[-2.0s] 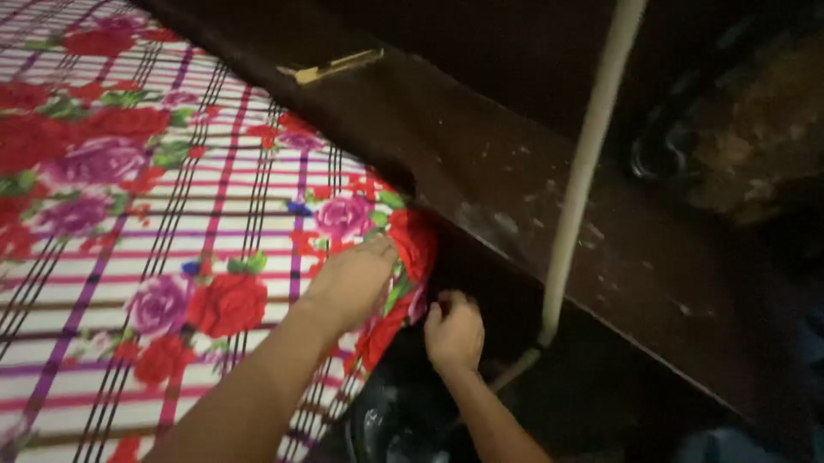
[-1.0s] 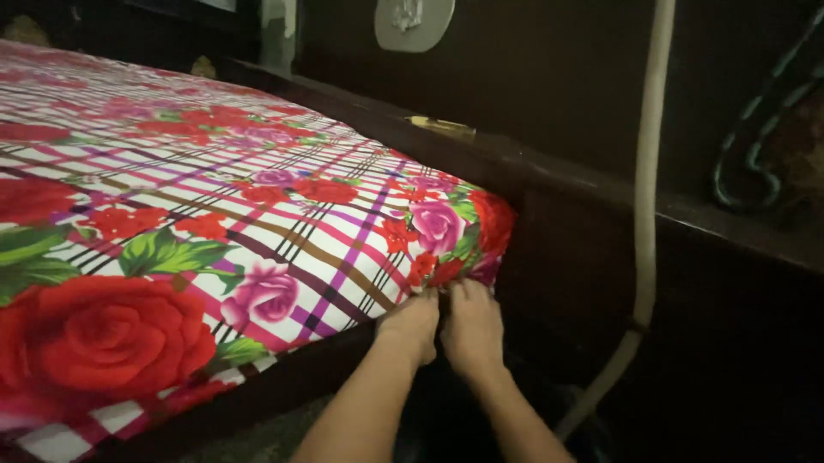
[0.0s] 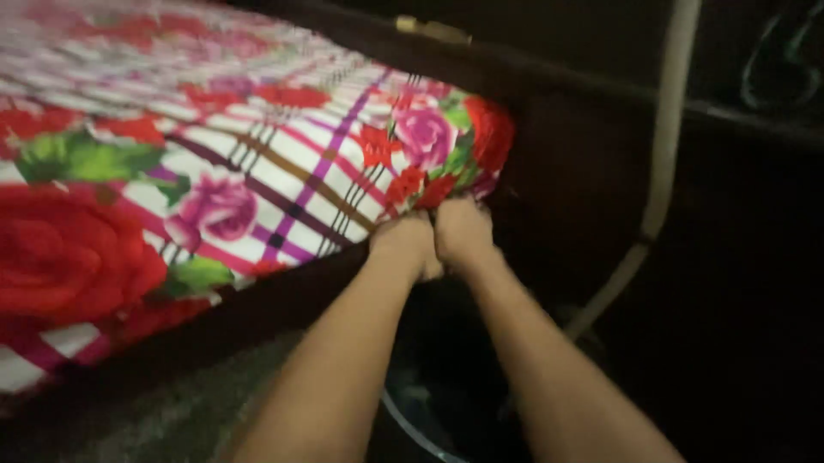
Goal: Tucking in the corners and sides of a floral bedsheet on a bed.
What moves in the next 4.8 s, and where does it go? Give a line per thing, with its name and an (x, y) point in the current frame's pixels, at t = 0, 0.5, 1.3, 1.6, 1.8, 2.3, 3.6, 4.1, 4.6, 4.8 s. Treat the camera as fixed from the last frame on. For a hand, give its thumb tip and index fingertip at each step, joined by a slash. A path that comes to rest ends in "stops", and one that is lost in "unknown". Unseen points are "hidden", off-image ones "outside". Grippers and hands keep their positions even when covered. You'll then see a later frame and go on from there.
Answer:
floral plaid bedsheet: (193, 148) (152, 145) (205, 117) (196, 120) (198, 121) (167, 119) (77, 110) (41, 111) (28, 115) outside
left hand: (435, 270)/(419, 228) (439, 277)/(424, 209) (447, 267)/(430, 219) (442, 268)/(429, 219) (459, 271)/(428, 223) (440, 283)/(440, 270) (370, 214)/(374, 151) (351, 307)/(350, 278) (316, 275)/(337, 236) (333, 227)/(342, 212)
right hand: (443, 228)/(447, 227) (432, 211)/(438, 207) (443, 205)/(449, 203) (441, 205)/(443, 197) (419, 203)/(420, 196) (484, 170)/(462, 197) (419, 206)/(427, 205) (358, 308)/(360, 240) (391, 270)/(406, 225) (390, 254)/(404, 245)

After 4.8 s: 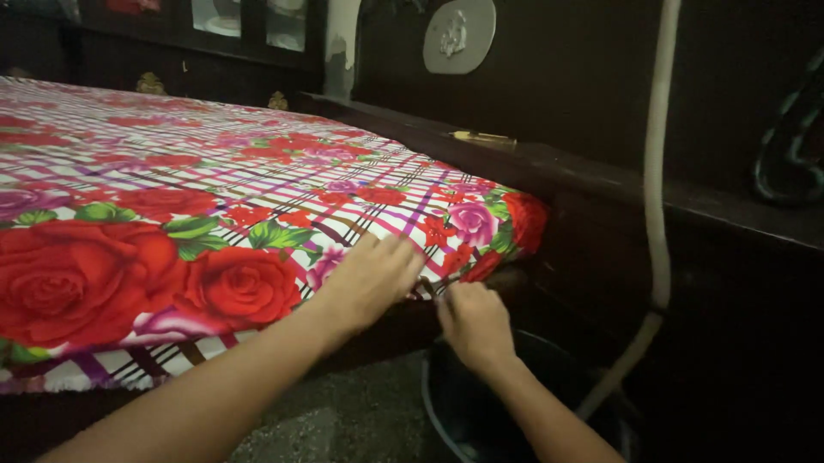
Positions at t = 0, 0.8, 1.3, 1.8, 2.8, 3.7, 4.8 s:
floral plaid bedsheet: (232, 199) (205, 201) (225, 201) (250, 202) (254, 203) (274, 217) (241, 204)
left hand: (400, 277)/(406, 267) (423, 274)/(423, 267) (446, 344)/(424, 311) (422, 346)/(415, 302) (433, 334)/(423, 296) (447, 325)/(443, 316) (379, 335)/(384, 312)
right hand: (439, 303)/(450, 297) (440, 290)/(440, 279) (439, 280)/(443, 280) (431, 318)/(434, 287) (444, 306)/(441, 275) (475, 311)/(473, 285) (400, 339)/(393, 315)

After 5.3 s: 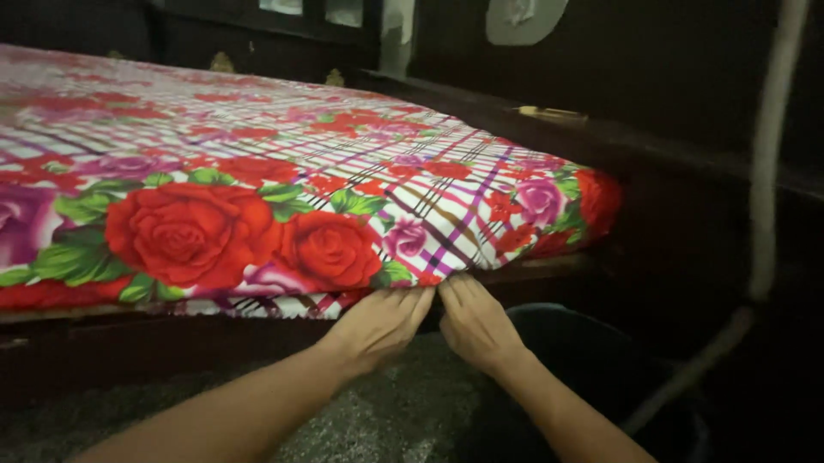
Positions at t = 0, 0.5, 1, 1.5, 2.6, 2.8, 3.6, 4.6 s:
floral plaid bedsheet: (270, 174) (264, 172) (251, 169) (213, 173) (214, 175) (214, 176) (222, 176) (262, 171)
left hand: (409, 321)/(426, 282) (410, 327)/(421, 288) (351, 348)/(374, 293) (305, 336)/(343, 300) (308, 364)/(316, 343) (313, 346)/(326, 323) (336, 315)/(344, 295) (382, 329)/(384, 306)
right hand: (446, 318)/(439, 286) (437, 324)/(432, 287) (383, 333)/(383, 294) (378, 335)/(369, 294) (353, 351)/(342, 322) (357, 332)/(348, 306) (392, 309)/(378, 287) (415, 327)/(415, 273)

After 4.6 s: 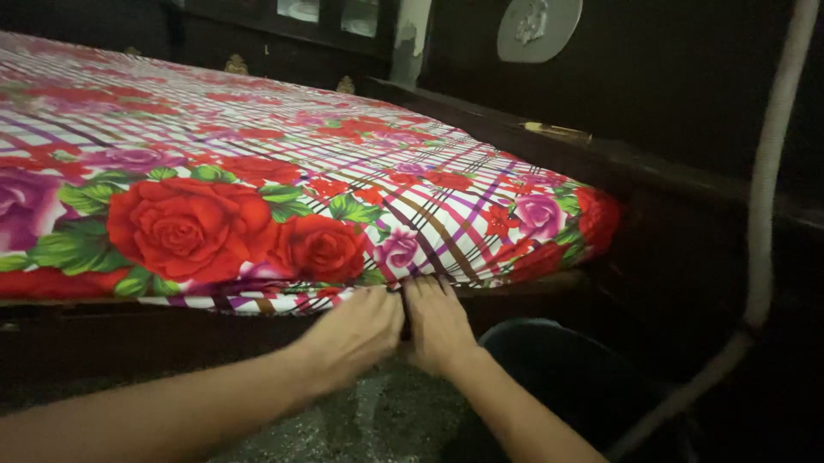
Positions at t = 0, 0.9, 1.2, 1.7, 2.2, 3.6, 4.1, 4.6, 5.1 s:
floral plaid bedsheet: (264, 174) (273, 173) (301, 185) (330, 188) (356, 191) (373, 186) (354, 183) (307, 187) (300, 180)
left hand: (372, 335)/(375, 313) (393, 336)/(386, 332) (395, 353)/(382, 306) (461, 294)/(457, 293) (522, 222)/(520, 217) (534, 231)/(529, 217) (519, 231)/(519, 215) (463, 337)/(450, 300) (436, 334)/(445, 297)
right hand: (405, 336)/(408, 282) (437, 329)/(461, 293) (458, 337)/(491, 273) (571, 258)/(567, 265) (564, 255)/(573, 267) (570, 278)/(607, 242) (562, 282)/(572, 273) (482, 310)/(475, 283) (476, 322)/(460, 298)

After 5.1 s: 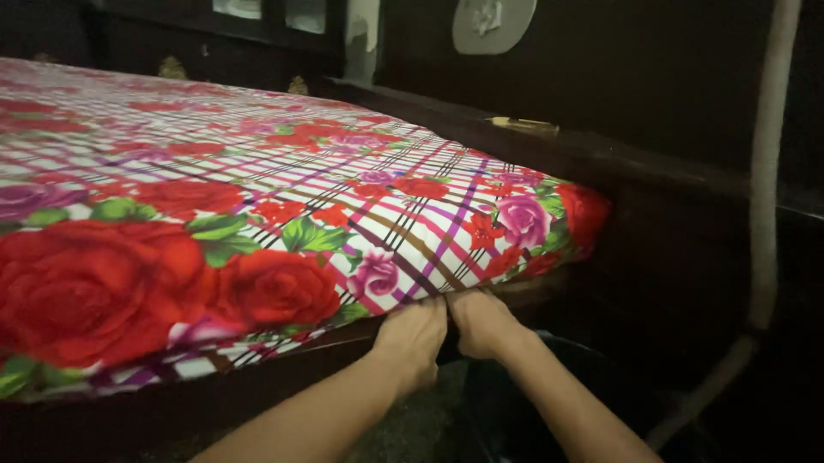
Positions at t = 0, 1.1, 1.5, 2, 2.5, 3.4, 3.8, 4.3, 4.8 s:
floral plaid bedsheet: (251, 199) outside outside outside outside outside (20, 192) outside outside
left hand: (423, 361)/(429, 317) (191, 434)/(204, 379) (174, 428)/(187, 376) (169, 435)/(167, 392) outside/(90, 368) (230, 422)/(239, 366) (244, 417)/(257, 336) (144, 449)/(158, 382) (129, 438)/(121, 364)
right hand: (466, 341)/(446, 316) (255, 423)/(224, 371) (232, 434)/(213, 354) (236, 436)/(207, 359) (148, 446)/(124, 358) (283, 439)/(259, 346) (284, 396)/(277, 338) (221, 429)/(191, 366) (179, 418)/(163, 376)

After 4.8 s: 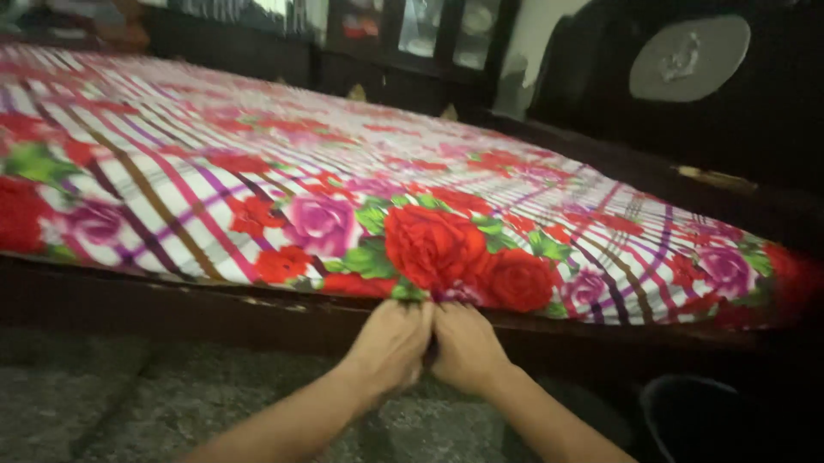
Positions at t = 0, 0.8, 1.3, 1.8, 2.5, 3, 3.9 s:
floral plaid bedsheet: (360, 186) (342, 181) (338, 184) (330, 181) (301, 176) (291, 174) (222, 164)
left hand: (408, 348)/(411, 300) (379, 317)/(390, 297) (391, 331)/(388, 318) (350, 343)/(356, 307) (285, 272)/(299, 253) (267, 232)/(276, 213) (160, 202)/(153, 187)
right hand: (432, 346)/(427, 315) (427, 314)/(422, 294) (420, 342)/(413, 316) (392, 328)/(402, 296) (376, 315)/(400, 296) (373, 293)/(367, 262) (242, 251)/(230, 241)

